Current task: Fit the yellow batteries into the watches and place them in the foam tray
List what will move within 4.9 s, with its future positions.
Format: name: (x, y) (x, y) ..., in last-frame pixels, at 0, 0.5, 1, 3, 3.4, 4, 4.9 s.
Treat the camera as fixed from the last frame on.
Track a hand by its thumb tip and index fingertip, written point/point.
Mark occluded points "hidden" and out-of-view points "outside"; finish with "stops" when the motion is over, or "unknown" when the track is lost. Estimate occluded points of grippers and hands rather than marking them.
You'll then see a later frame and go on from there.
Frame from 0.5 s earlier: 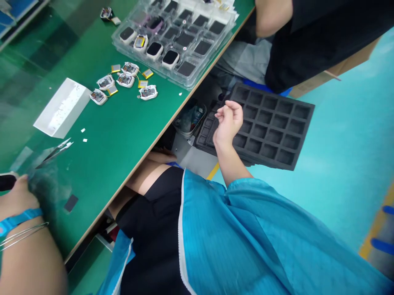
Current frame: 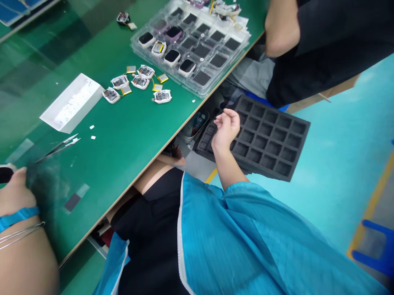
open smartwatch with yellow battery: (122, 17) (122, 17) (122, 17) hidden hidden (70, 154) (67, 160)
right hand: (225, 112)/(222, 109) (216, 112)/(216, 111) (168, 115)/(170, 114) unknown

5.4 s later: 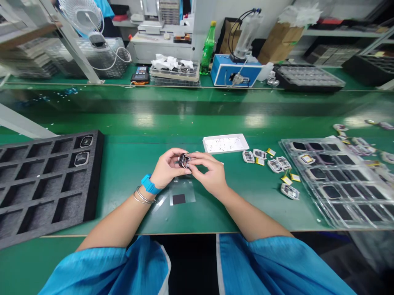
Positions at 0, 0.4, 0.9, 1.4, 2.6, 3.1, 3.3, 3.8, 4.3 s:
left hand: (192, 174)/(185, 154) (193, 172)/(185, 154) (193, 170)/(185, 153) (189, 166)/(182, 150) (190, 169)/(186, 153) (192, 171)/(186, 154) (192, 171)/(186, 154) (188, 167)/(185, 152) (182, 164)/(180, 148)
right hand: (190, 164)/(187, 166) (191, 164)/(187, 166) (190, 165)/(187, 166) (204, 152)/(202, 153) (196, 159)/(194, 159) (194, 161)/(192, 161) (194, 161)/(192, 162) (194, 161)/(193, 163) (190, 164)/(190, 153)

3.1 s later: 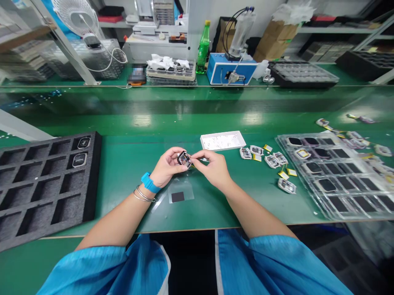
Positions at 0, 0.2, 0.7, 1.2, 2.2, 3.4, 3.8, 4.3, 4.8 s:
open smartwatch with yellow battery: (184, 159) (184, 159) (182, 158) (178, 155) (189, 169) (174, 188) (176, 186) (170, 164) (174, 169)
left hand: (189, 169)/(184, 152) (190, 169)/(184, 152) (185, 164)/(182, 150) (180, 161)/(177, 147) (192, 170)/(193, 160) (178, 188)/(184, 183) (179, 186)/(186, 182) (174, 163)/(173, 159) (179, 163)/(179, 160)
right hand: (191, 159)/(190, 159) (191, 159)/(189, 160) (191, 158)/(190, 161) (188, 161)/(188, 151) (189, 159)/(187, 157) (182, 188)/(183, 190) (185, 193)/(185, 191) (182, 156)/(187, 159) (173, 168)/(181, 162)

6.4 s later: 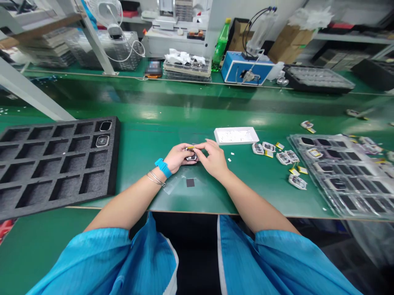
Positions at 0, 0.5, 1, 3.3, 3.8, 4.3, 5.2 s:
open smartwatch with yellow battery: (191, 156) (190, 150) (193, 150) hidden hidden (100, 157) (100, 157)
open smartwatch with yellow battery: (307, 125) (307, 125) (307, 125) (307, 125) (294, 109) (280, 92) (194, 145)
right hand: (194, 149)/(193, 150) (192, 152)/(189, 151) (192, 156)/(190, 141) (254, 109)/(253, 100) unknown

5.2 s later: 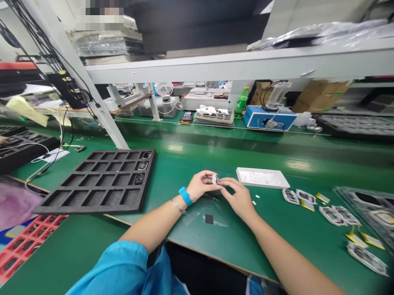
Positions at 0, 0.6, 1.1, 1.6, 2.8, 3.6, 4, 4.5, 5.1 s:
open smartwatch with yellow battery: (215, 179) (215, 180) (217, 179) (216, 178) (218, 183) (216, 183) (220, 188) (221, 195) (214, 191)
left hand: (222, 189)/(215, 175) (222, 190)/(213, 177) (221, 186)/(214, 176) (215, 177)/(215, 170) (221, 190)/(219, 176) (217, 185)/(214, 174) (219, 190)/(219, 182) (221, 194)/(225, 187) (218, 188)/(218, 186)
right hand: (220, 186)/(217, 185) (219, 186)/(216, 188) (224, 183)/(220, 185) (252, 174)/(249, 171) (221, 186)/(220, 189) (234, 190)/(230, 185) (223, 186)/(224, 184) (222, 186)/(219, 184) (224, 183)/(224, 179)

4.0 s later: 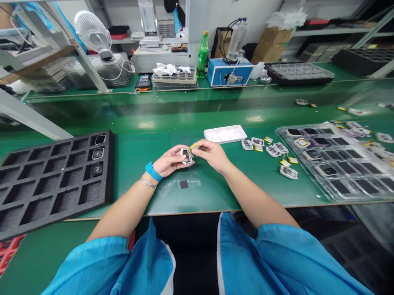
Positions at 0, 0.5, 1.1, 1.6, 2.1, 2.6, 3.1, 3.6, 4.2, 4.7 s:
open smartwatch with yellow battery: (187, 156) (189, 162) (184, 160) (176, 173) (176, 173) (182, 159) (183, 161) stops
small black adhesive pad: hidden hidden hidden hidden hidden (186, 152) hidden hidden (188, 161) hidden
left hand: (187, 157)/(187, 149) (189, 161)/(193, 153) (187, 155)/(187, 154) (183, 173)/(186, 171) (181, 172)/(186, 171) (185, 156)/(184, 154) (187, 156)/(185, 155) (187, 157)/(184, 155) (187, 161)/(189, 155) (189, 160)/(189, 157)
right hand: (189, 152)/(191, 150) (189, 153)/(187, 151) (192, 150)/(191, 146) (187, 182)/(184, 181) (187, 181)/(187, 184) (187, 157)/(192, 157) (183, 161)/(189, 152) (186, 161)/(186, 158) (188, 154)/(188, 154) (188, 155)/(187, 155)

